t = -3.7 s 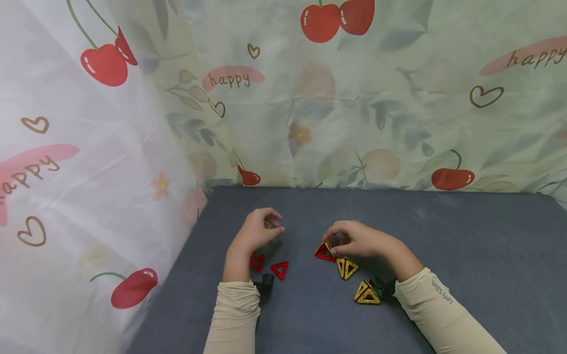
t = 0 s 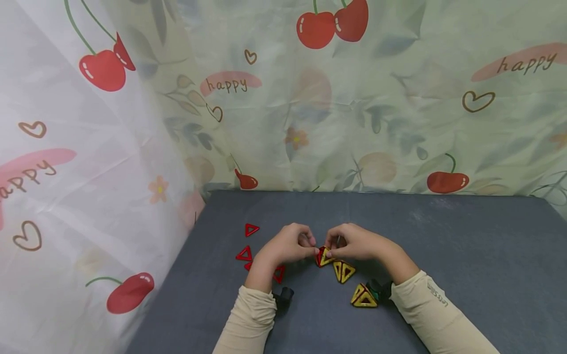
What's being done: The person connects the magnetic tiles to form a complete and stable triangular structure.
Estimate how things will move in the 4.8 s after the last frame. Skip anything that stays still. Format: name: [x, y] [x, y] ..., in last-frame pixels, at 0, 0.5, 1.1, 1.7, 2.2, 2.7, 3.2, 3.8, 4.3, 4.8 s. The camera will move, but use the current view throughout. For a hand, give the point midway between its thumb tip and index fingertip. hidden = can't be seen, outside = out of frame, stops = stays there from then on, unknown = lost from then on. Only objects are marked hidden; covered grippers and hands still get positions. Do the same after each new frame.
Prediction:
red triangular magnetic tile: [249, 266] [249, 266] [249, 266] [249, 266] [255, 267] [258, 266] [264, 268] [275, 266] stops
left hand: [316, 247] [299, 237] [289, 227] [266, 247] [255, 265] [259, 266] [265, 267] [275, 267] [271, 261] [245, 248]
right hand: [326, 251] [326, 250] [311, 251] [282, 260] [276, 265] [280, 272] [288, 267] [290, 265] [287, 264] [285, 262]

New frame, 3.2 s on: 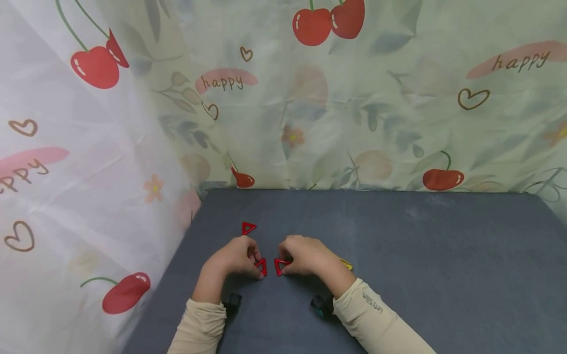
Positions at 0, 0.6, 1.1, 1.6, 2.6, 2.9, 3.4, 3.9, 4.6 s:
red triangular magnetic tile: [261, 266] [272, 264] [272, 266] [270, 267] [270, 266] [270, 266] [273, 266] [271, 266] [268, 266]
red triangular magnetic tile: hidden hidden hidden [243, 253] [249, 254] [254, 254] [267, 257] stops
left hand: [262, 266] [272, 265] [268, 259] [242, 247] [249, 250] [253, 250] [267, 254] [264, 258] [260, 243]
right hand: [285, 265] [287, 263] [284, 262] [282, 260] [282, 260] [282, 260] [283, 260] [278, 260] [273, 260]

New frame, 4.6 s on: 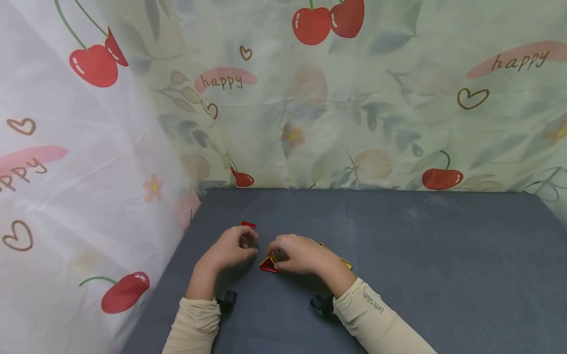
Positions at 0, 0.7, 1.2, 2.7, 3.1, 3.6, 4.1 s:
red triangular magnetic tile: [249, 225] [243, 236] [259, 244] [270, 257] [271, 258] stops
left hand: [259, 243] [255, 237] [263, 242] [267, 254] [269, 252] [276, 246] [278, 247]

